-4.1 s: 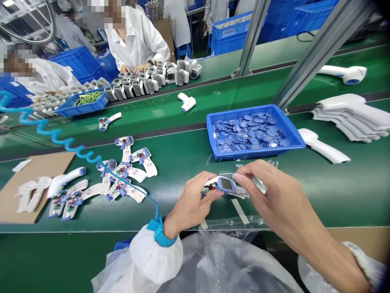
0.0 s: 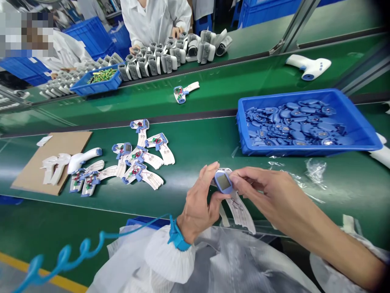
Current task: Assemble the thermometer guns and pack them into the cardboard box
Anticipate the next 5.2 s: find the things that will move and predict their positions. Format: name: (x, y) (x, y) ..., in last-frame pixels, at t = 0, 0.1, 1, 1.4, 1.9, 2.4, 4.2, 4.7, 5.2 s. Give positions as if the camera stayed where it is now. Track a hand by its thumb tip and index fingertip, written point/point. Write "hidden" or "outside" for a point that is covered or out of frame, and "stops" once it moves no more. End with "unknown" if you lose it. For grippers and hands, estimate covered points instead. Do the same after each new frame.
thermometer body with blue display: (232, 195) (232, 195) (209, 190) (198, 183) (184, 174) (194, 178) (236, 186) (232, 190) (231, 189)
thermometer body with blue display: (185, 91) (185, 91) (185, 91) (185, 91) (189, 124) (191, 142) stops
white plastic cover shell: (383, 153) (383, 153) hidden hidden hidden hidden (266, 193) (225, 189) (230, 188)
left hand: (228, 194)/(221, 167) (228, 196)/(222, 169) (215, 191)/(204, 164) (204, 187)/(193, 161) (190, 184)/(176, 161) (192, 177)/(183, 156) (246, 186)/(241, 178) (241, 202)/(235, 188) (236, 197)/(227, 187)

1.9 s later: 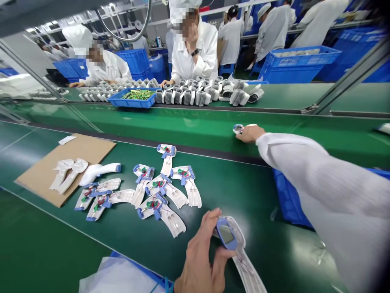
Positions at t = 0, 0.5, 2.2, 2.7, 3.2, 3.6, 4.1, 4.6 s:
thermometer body with blue display: (236, 247) outside outside outside outside outside outside outside
thermometer body with blue display: (233, 172) (223, 186) stops
white plastic cover shell: hidden hidden outside (281, 280) (287, 282) (260, 265) (290, 252) (317, 277)
small blue battery cap: hidden hidden hidden hidden hidden hidden (327, 231) (343, 258)
left hand: (228, 251)/(216, 215) (240, 250)/(232, 217) outside/(298, 263) outside/(292, 280) (291, 290)/(274, 267) (237, 258)/(235, 233) (294, 252)/(277, 238) (321, 275)/(299, 240)

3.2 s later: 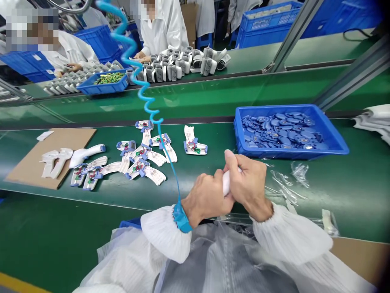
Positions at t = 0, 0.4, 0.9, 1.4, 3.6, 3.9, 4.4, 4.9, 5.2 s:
thermometer body with blue display: (228, 181) (205, 173) (218, 160) (225, 164) hidden (230, 81) stops
thermometer body with blue display: (193, 143) (193, 143) (193, 143) (193, 143) (189, 140) (192, 133) (227, 179) (240, 178) (254, 179)
white plastic cover shell: (226, 184) (208, 177) (219, 161) (225, 164) hidden (230, 82) stops
left hand: (231, 190)/(223, 182) (199, 183)/(197, 168) (225, 161)/(221, 160) (236, 166)/(232, 156) unknown
right hand: (221, 153)/(223, 173) (244, 135)/(244, 135) (247, 137)/(240, 137) (252, 147)/(236, 152) (194, 153)/(199, 147) (193, 156)/(198, 150) (235, 186)/(229, 174) (247, 192)/(240, 182) (254, 188)/(247, 182)

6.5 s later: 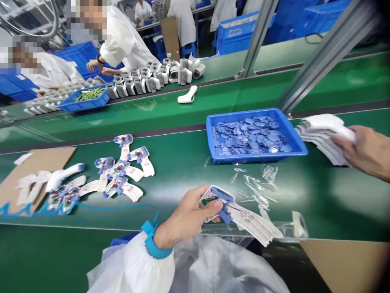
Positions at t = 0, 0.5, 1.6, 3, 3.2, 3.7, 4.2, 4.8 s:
thermometer body with blue display: (235, 212) (202, 200) (223, 214) (178, 179) (181, 174) (185, 179) (189, 188) (183, 199)
white plastic cover shell: (297, 154) (234, 202) (218, 221) (182, 180) (184, 175) (186, 180) (190, 189) (186, 200)
small blue battery cap: hidden hidden hidden hidden (214, 132) (185, 169) (190, 185) (182, 220)
left hand: (228, 200)/(224, 202) (205, 183)/(213, 194) (210, 222)/(210, 197) (174, 190)/(181, 180) (179, 181)/(182, 175) (196, 181)/(198, 175) (201, 185)/(201, 181) (186, 179)/(182, 191)

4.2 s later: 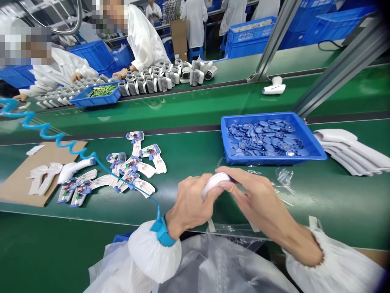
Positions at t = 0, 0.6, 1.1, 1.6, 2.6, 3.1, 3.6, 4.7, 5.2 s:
thermometer body with blue display: (213, 184) (204, 196) (185, 191) (139, 113) (183, 115) stops
thermometer body with blue display: (154, 155) (154, 155) (154, 155) (152, 154) (236, 189) (243, 197) (226, 195) (216, 196) (217, 192)
white plastic cover shell: (214, 185) (206, 197) (189, 195) (139, 113) (183, 115) stops
white plastic cover shell: (356, 143) (356, 143) (356, 143) (356, 143) (356, 143) hidden hidden (208, 203) (207, 198)
small blue battery cap: (229, 177) (224, 210) hidden hidden (173, 110) stops
left hand: (220, 183)/(218, 179) (204, 176)/(198, 188) (188, 162)/(188, 179) (130, 114)/(127, 120) (233, 189)/(226, 184) (236, 185)/(229, 192) (229, 177)/(231, 192) (228, 205)/(219, 200) (220, 207)/(219, 196)
right hand: (224, 177)/(215, 171) (211, 191)/(210, 197) (195, 196)/(195, 201) (155, 165)/(163, 158) (279, 190)/(286, 185) unknown

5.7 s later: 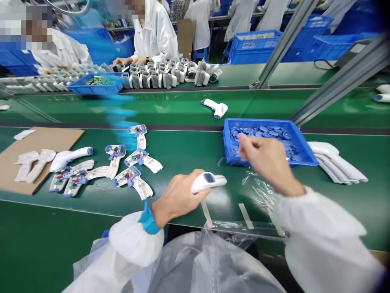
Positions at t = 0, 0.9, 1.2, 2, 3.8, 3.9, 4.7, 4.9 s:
thermometer body with blue display: (208, 180) (221, 163) (224, 168) (205, 181) (150, 107) stops
thermometer body with blue display: (143, 160) (143, 160) (143, 160) (143, 160) (239, 196) (240, 194) (223, 197) (227, 190)
white plastic cover shell: (207, 185) (219, 166) (222, 169) (205, 179) (150, 107) stops
white plastic cover shell: (335, 158) (335, 158) (335, 158) (335, 158) hidden hidden (258, 198) (238, 202)
small blue battery cap: hidden (239, 154) (243, 159) hidden (139, 105) stops
left hand: (208, 188)/(206, 179) (225, 168)/(222, 160) (226, 173)/(225, 162) (200, 171)/(198, 178) (239, 190)/(231, 189) (244, 196)/(232, 190) (234, 186)/(232, 194) (240, 203)/(233, 193)
right hand: (230, 141)/(234, 156) (235, 155)/(227, 155) (232, 165)/(227, 157) (211, 178)/(211, 195) unknown

